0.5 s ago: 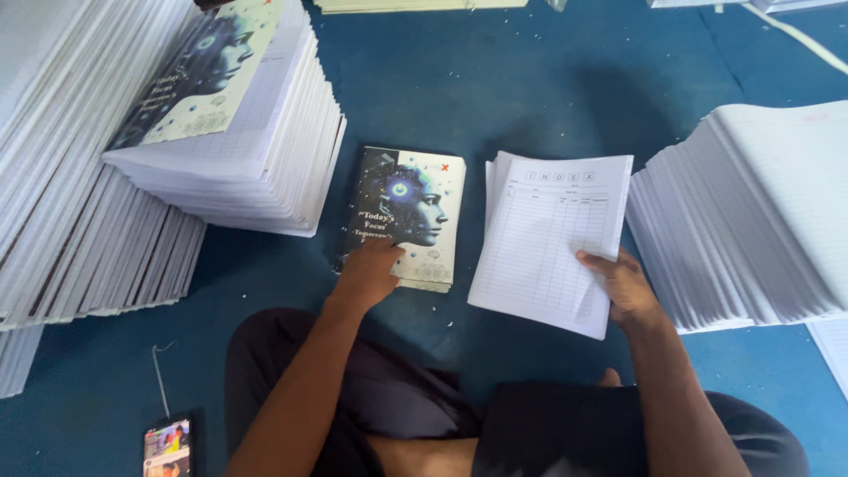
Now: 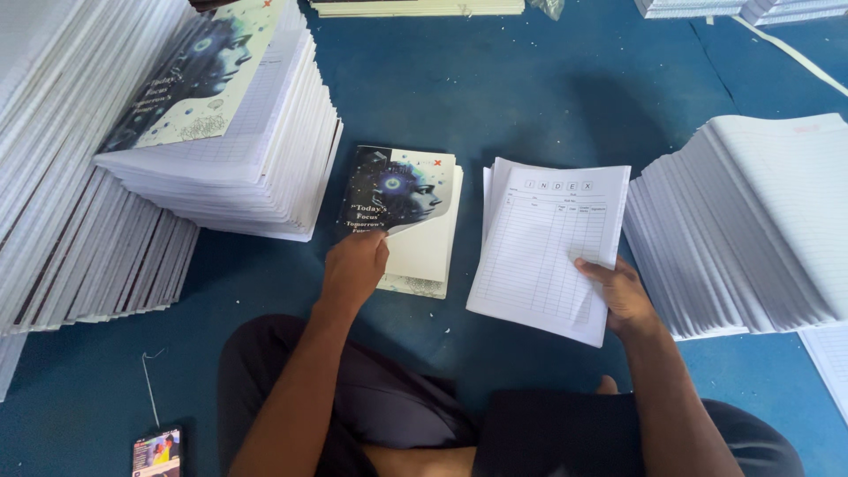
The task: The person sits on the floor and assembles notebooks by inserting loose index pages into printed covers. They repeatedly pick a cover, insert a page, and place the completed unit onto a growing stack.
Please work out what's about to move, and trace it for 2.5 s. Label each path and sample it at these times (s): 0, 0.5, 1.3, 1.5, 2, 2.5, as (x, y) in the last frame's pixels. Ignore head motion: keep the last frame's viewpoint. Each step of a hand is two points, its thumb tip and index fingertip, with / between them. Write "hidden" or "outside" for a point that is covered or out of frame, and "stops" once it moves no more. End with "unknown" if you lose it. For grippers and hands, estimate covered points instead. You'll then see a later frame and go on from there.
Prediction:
printed notebook cover with face design: (403, 199) (389, 178) (377, 163) (381, 176) (403, 204) (418, 223)
white index page bundle: (550, 249) (551, 251) (508, 219) (472, 213) (478, 177) (435, 199)
left hand: (385, 241)/(385, 238) (373, 232)/(362, 237) (362, 226)/(357, 206) (375, 232)/(364, 209) (400, 259)/(383, 238) (343, 217)/(343, 191)
right hand: (576, 263)/(584, 250) (576, 263)/(584, 252) (524, 236)/(538, 222) (485, 225)/(498, 210) (454, 211)/(451, 204) (474, 225)/(467, 207)

